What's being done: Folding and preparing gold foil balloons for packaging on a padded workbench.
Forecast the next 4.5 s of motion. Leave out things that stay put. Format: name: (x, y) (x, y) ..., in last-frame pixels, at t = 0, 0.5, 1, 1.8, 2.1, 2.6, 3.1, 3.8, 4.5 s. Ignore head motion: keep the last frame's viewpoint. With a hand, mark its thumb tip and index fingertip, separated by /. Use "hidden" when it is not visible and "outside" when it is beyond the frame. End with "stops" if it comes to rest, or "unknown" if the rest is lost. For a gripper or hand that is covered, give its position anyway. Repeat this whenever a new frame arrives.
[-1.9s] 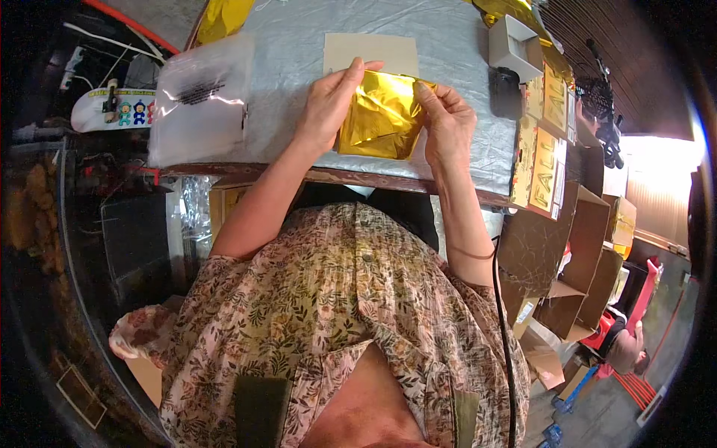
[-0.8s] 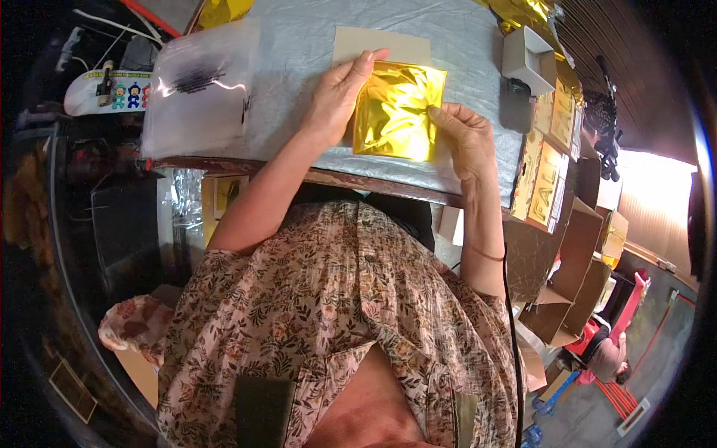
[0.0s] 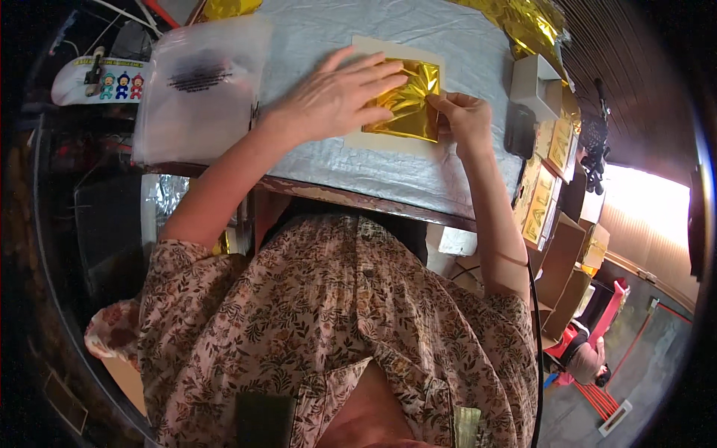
left hand: (388, 115)/(401, 74) (395, 121)/(410, 75) (384, 129)/(395, 67) (393, 90)/(400, 55) (417, 66)/(405, 62) (415, 66)/(399, 61) (416, 67)/(394, 65) (377, 38)/(371, 30) outside
right hand: (432, 95)/(431, 102) (400, 109)/(422, 70) (406, 109)/(422, 71) (393, 124)/(421, 85) (391, 124)/(420, 84) (389, 123)/(419, 83) (391, 107)/(421, 71) stops

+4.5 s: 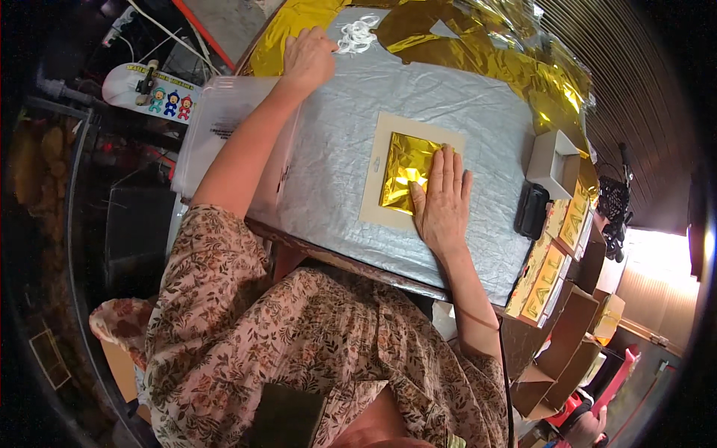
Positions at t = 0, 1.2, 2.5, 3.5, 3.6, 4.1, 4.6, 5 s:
small white ribbon coil: hidden (345, 69) (373, 177) hidden hidden hidden hidden hidden
left hand: (325, 53)/(334, 48) (341, 64)/(337, 64) (373, 171)/(374, 167) (382, 170)/(380, 164) (381, 149)/(387, 138) (397, 200)/(405, 143) (389, 175)/(402, 141) (385, 185)/(402, 140)

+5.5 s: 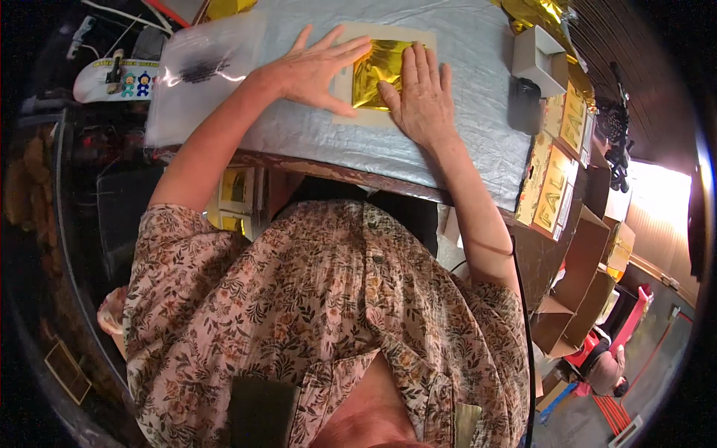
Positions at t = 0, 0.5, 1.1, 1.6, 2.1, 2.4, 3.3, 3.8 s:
folded gold foil balloon: (390, 76) (391, 75) (391, 75) (391, 75) (394, 73) (398, 72) (419, 74) (402, 69)
beige cardboard backing card: (385, 75) (385, 75) (385, 75) (385, 75) (390, 77) (390, 76) (414, 75) (400, 74)
left hand: (352, 107)/(366, 46) (414, 95)/(419, 42) (417, 108)/(419, 50) (415, 102)/(422, 50) (418, 109)/(421, 45) (415, 110)/(423, 46) (378, 55)/(386, 31) (415, 79)/(434, 55)
right hand: (383, 83)/(412, 48) (394, 85)/(407, 50) (444, 69)/(446, 72) (428, 68)/(449, 70) (427, 75)/(433, 85) (427, 84)/(426, 86) (444, 90)/(442, 97) (427, 86)/(429, 92)

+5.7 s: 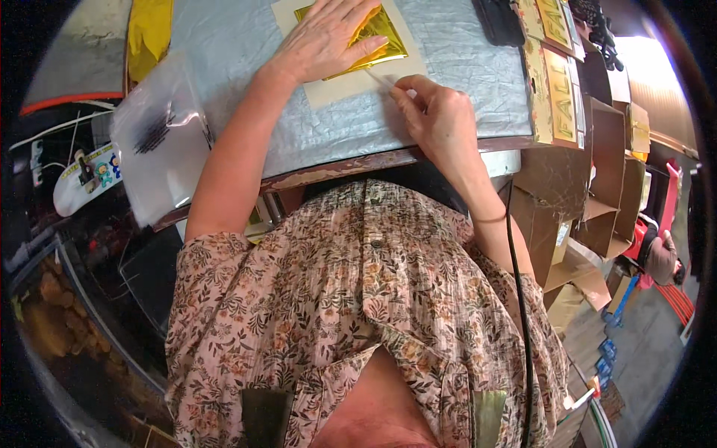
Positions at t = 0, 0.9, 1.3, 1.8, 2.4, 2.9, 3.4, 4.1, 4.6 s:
right hand: (396, 92)/(403, 86) (395, 91)/(400, 88) (391, 90)/(396, 86) (386, 90)/(392, 86) (386, 96)/(391, 97) (381, 93)/(386, 95) (380, 85)/(384, 90) (402, 89)/(406, 98) (385, 93)/(386, 103)

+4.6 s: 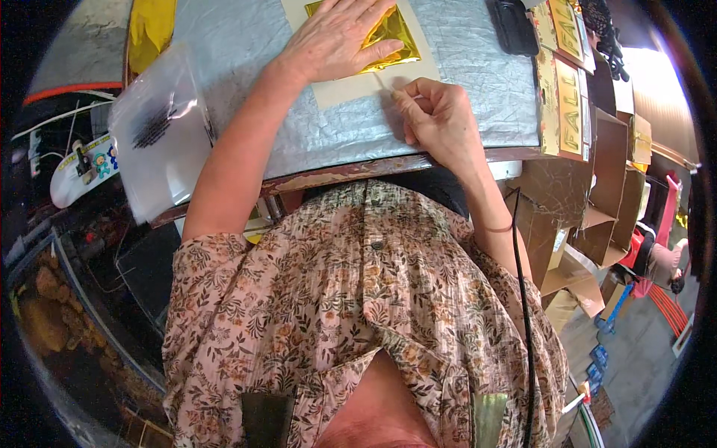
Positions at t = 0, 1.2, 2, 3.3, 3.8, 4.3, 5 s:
thin translucent straw: (384, 85) (381, 77) (377, 72) (383, 84) (382, 81) stops
right hand: (395, 96)/(395, 106) (385, 86)/(388, 101) (384, 80)/(386, 88) (395, 96)/(397, 111) (389, 91)/(392, 106) stops

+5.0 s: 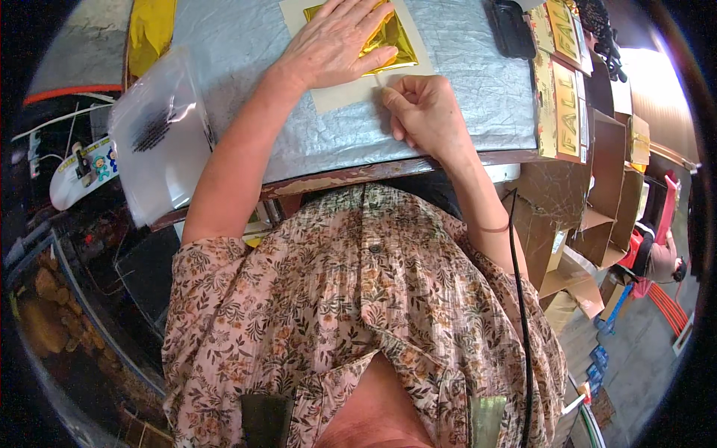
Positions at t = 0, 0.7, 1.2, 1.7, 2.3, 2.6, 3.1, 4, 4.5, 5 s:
thin translucent straw: (379, 81) (378, 90) (376, 89) (374, 79) (441, 61) hidden hidden hidden hidden hidden
right hand: (382, 92)/(385, 110) (384, 105)/(391, 125) (382, 99)/(386, 121) (376, 86)/(379, 107) (450, 53)/(448, 71) outside/(524, 2) outside (406, 98)/(376, 74) (409, 101)/(374, 72) (419, 96)/(386, 66)

